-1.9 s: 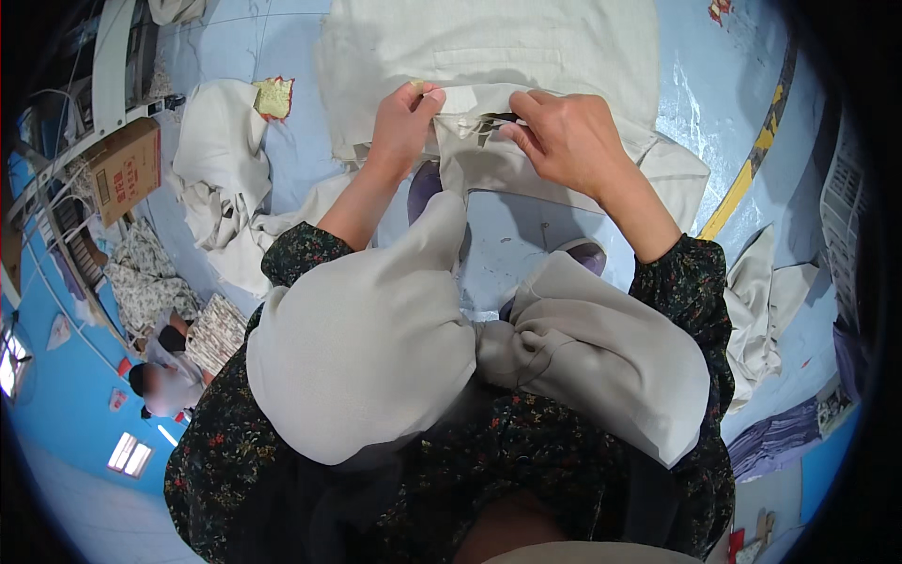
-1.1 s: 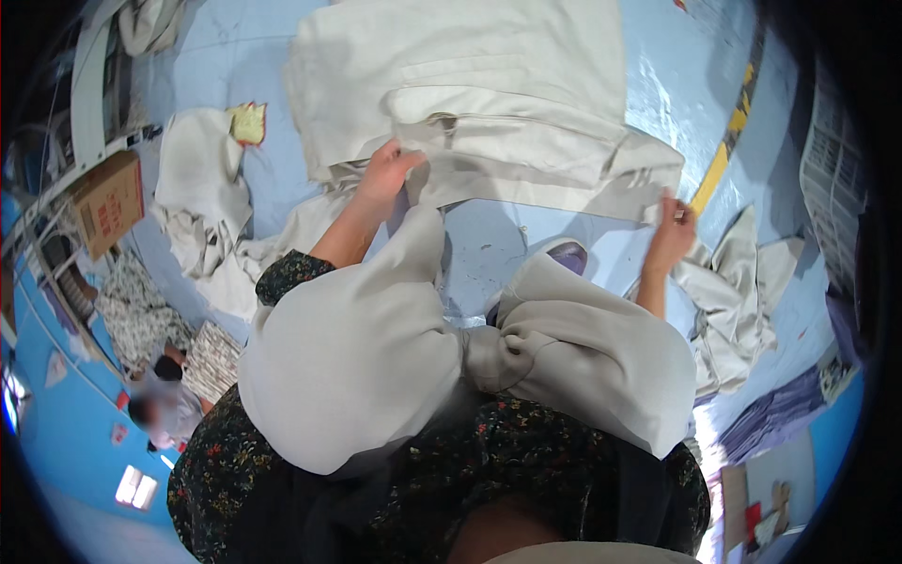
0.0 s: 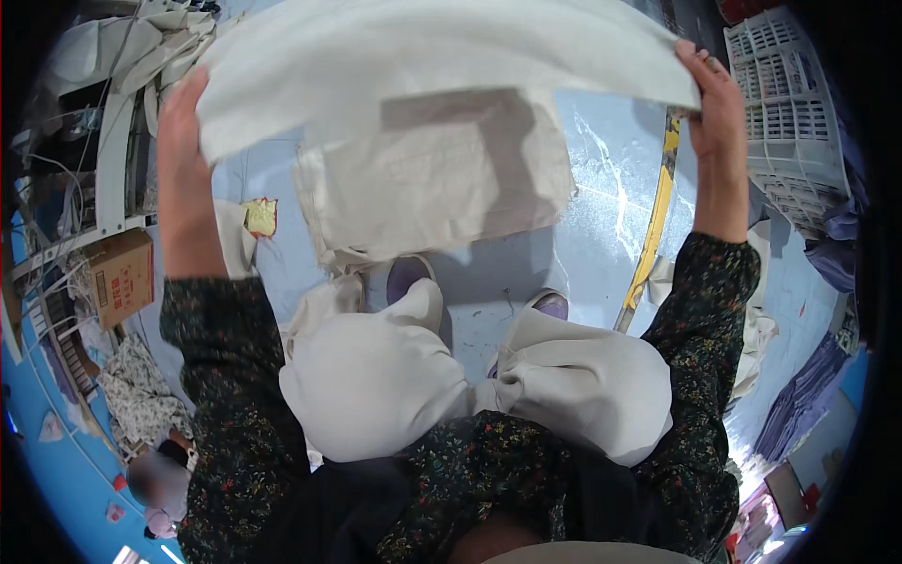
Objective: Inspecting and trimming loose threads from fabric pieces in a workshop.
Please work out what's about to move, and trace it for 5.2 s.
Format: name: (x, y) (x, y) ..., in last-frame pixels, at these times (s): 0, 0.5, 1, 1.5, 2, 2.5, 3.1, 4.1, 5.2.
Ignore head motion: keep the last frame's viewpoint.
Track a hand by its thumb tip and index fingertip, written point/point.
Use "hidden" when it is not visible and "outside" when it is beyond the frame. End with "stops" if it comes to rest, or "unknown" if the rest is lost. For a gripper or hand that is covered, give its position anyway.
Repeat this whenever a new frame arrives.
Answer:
black thread snips: (597, 205) (569, 172) (551, 107) (518, 86) (490, 72) (626, 202) (634, 244) (593, 140) (610, 159)
beige fabric piece: (444, 49) (436, 149) (454, 142) (449, 151) (447, 146) (463, 163) (431, 163) stops
beige fabric piece: (714, 285) (714, 285) (714, 285) (714, 285) (714, 285) (714, 285) (701, 239) (612, 198) (631, 201)
left hand: (206, 74)/(228, 66) (318, 204)/(313, 205) (430, 39)/(430, 41) (437, 64)/(437, 60) (437, 55)/(437, 48) (431, 84)/(437, 59) (594, 160)/(587, 158) (560, 209)/(549, 207) (583, 149)/(587, 144)
right hand: (680, 52)/(673, 52) (557, 174)/(561, 177) (535, 126)/(533, 114) (514, 91)/(521, 94) (490, 75)/(499, 76) (619, 192)/(625, 199) (629, 243)/(635, 238) (592, 129)/(589, 149) (615, 146)/(602, 163)

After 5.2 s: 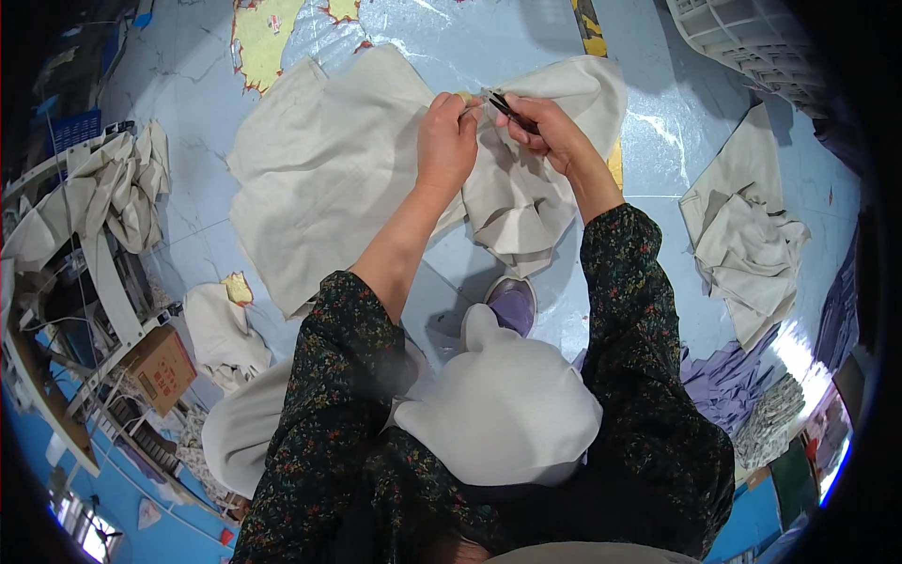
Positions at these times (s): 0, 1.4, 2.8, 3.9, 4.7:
black thread snips: (510, 111) (544, 213) outside outside (666, 189)
beige fabric piece: (536, 162) (527, 160) (278, 112) (259, 115) (333, 159)
left hand: (472, 115)/(476, 106) (515, 239)/(519, 232) (56, 250)/(66, 239) (122, 216)/(137, 205) (233, 239)/(233, 242)
right hand: (510, 92)/(502, 121) (546, 208)/(558, 231) outside outside (709, 202)/(713, 196)

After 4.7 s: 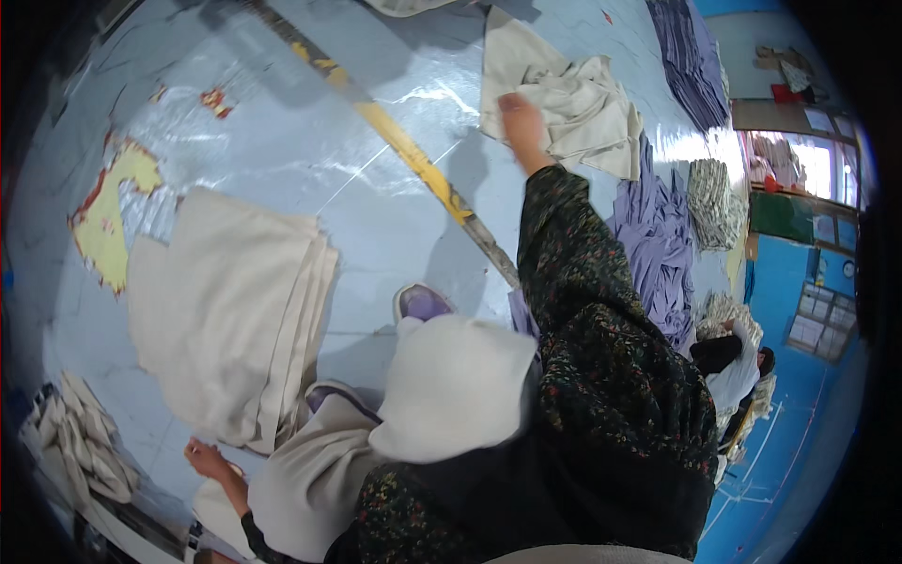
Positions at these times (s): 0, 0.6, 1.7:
black thread snips: (454, 128) (513, 160) (430, 179)
beige fabric piece: (578, 113) (552, 103) (253, 221)
left hand: (192, 437)/(194, 439) (230, 252)/(236, 249) (250, 314)/(248, 301)
right hand: (506, 109)/(506, 103) (506, 167)/(501, 156) (416, 173)/(411, 183)

